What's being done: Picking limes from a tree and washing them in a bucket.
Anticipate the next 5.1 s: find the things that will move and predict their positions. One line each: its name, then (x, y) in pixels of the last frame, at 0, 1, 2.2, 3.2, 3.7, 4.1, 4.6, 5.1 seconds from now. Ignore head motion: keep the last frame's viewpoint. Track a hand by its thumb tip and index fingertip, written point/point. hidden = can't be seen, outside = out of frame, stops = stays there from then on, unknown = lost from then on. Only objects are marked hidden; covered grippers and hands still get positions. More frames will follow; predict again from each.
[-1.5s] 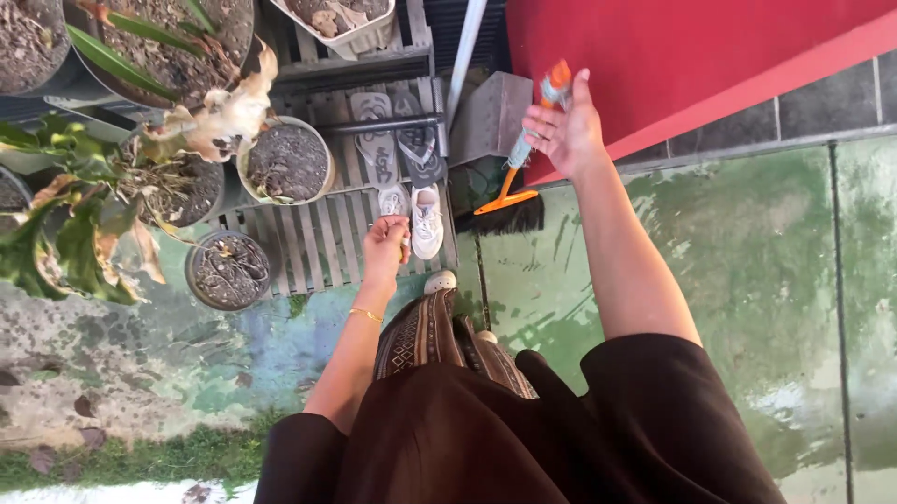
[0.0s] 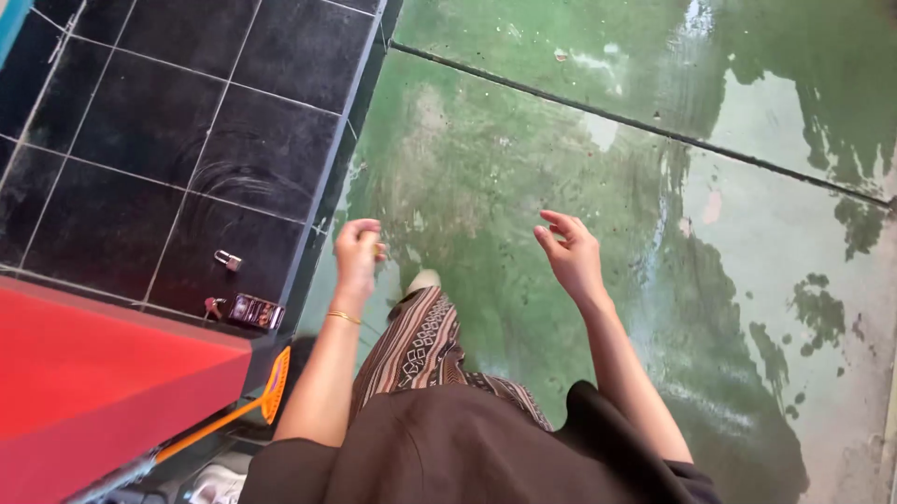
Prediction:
left hand: (374, 231)/(376, 224) outside outside outside outside outside outside outside
right hand: (538, 228)/(545, 212) outside outside outside outside outside outside outside

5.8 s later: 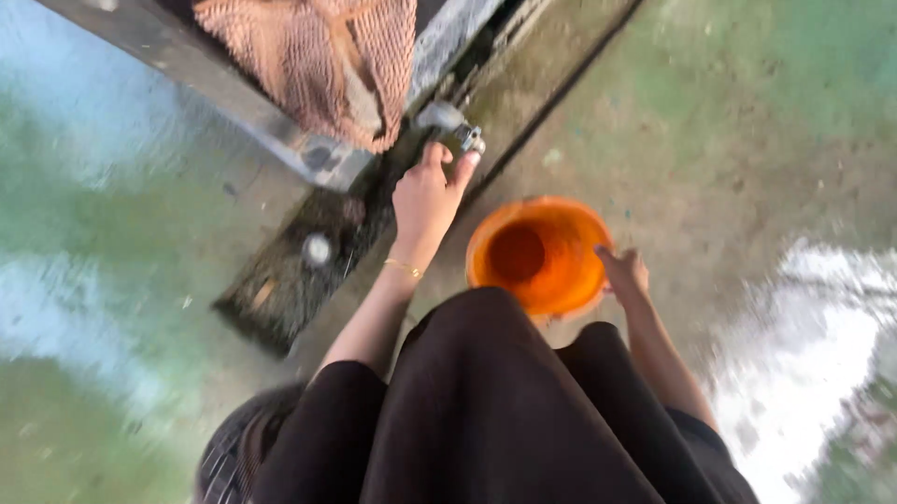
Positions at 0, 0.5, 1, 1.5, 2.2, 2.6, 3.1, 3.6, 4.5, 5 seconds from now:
small green limes: hidden hidden hidden hidden hidden (482, 174) hidden hidden hidden (461, 156)
orange plastic bucket: (540, 258) (495, 204) (474, 212) (468, 229) stops
metal tap with blue handle: (468, 136) (475, 128) (480, 112) (485, 118) stops
left hand: (473, 157)/(445, 163) (484, 138)/(459, 155) (481, 122)/(476, 156) (461, 116)/(472, 158) (470, 129)/(478, 142) (471, 144)/(483, 142) (459, 138)/(477, 134) (471, 151)/(471, 149) (480, 171)/(481, 160) (456, 134)/(463, 137)
right hand: (597, 249)/(626, 255) (562, 175)/(566, 176) (522, 196)/(543, 182) (472, 155)/(479, 145) (485, 133)/(484, 153) (488, 144)/(489, 138) (484, 135)/(463, 142) (484, 136)/(496, 164) (480, 157)/(488, 156) (484, 123)/(480, 123)

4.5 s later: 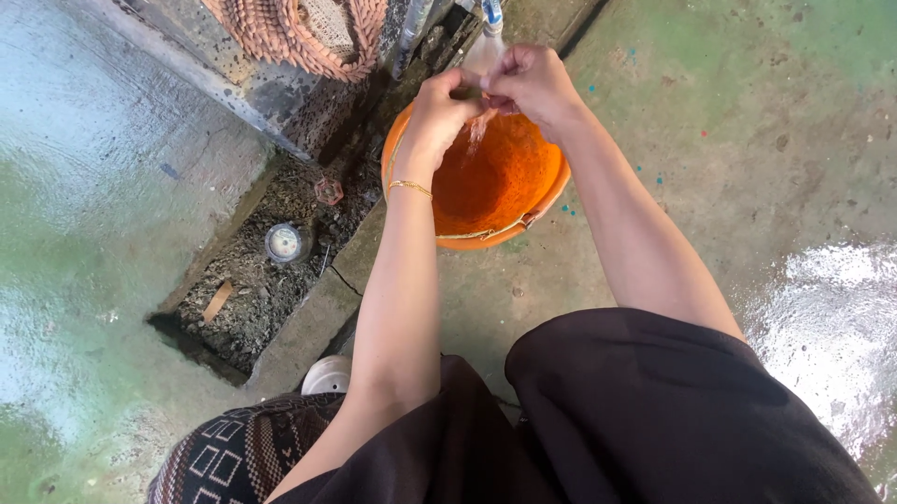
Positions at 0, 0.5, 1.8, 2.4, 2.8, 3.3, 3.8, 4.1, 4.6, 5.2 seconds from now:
small green limes: hidden (458, 83) hidden hidden hidden (439, 99) (436, 93) (439, 96) (457, 103) (455, 98)
left hand: (484, 102)/(485, 86) (450, 51)/(459, 57) (483, 67)/(482, 68) (421, 97)/(422, 103) (422, 82)/(436, 100) (415, 77)/(439, 65) (424, 81)/(447, 57) (428, 75)/(456, 61) (462, 81)/(468, 79) (444, 64)/(456, 63)
right hand: (484, 81)/(495, 80) (488, 24)/(483, 22) (491, 54)/(495, 49) (504, 76)/(505, 64) (503, 80)/(506, 69) (492, 115)/(488, 115) (495, 89)/(491, 83) (479, 73)/(481, 75) (478, 93)/(489, 92) (493, 26)/(488, 31)

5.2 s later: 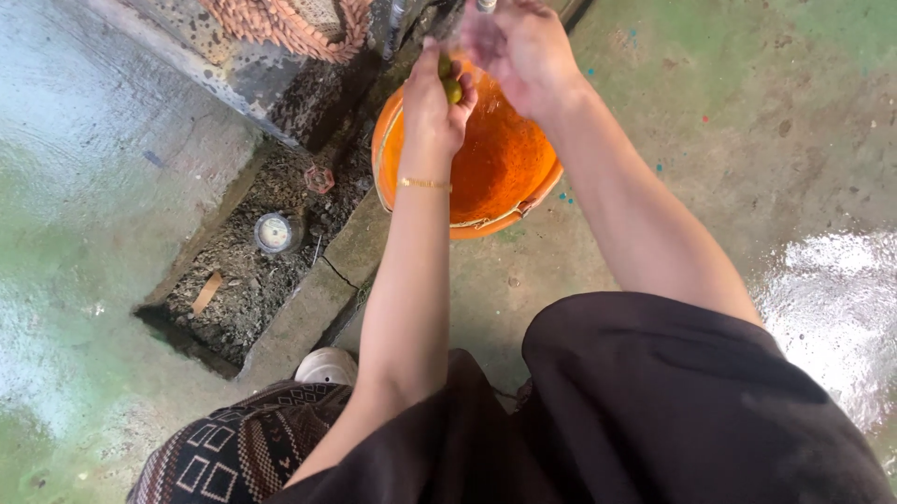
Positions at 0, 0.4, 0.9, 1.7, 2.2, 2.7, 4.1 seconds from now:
orange plastic bucket: (469, 147) (469, 147) (469, 147) (468, 131) (472, 93) stops
left hand: (436, 44)/(449, 42) (467, 13)/(475, 38) (434, 81)/(433, 101) (376, 121)/(366, 136) (385, 104)/(376, 114) (399, 123)/(387, 96) (407, 138)/(393, 96)
right hand: (487, 1)/(481, 7) (465, 7)/(488, 50) (523, 112)/(518, 84) (548, 119)/(548, 132) (555, 99)/(561, 76) (561, 114)/(571, 80) (498, 139)/(517, 96)

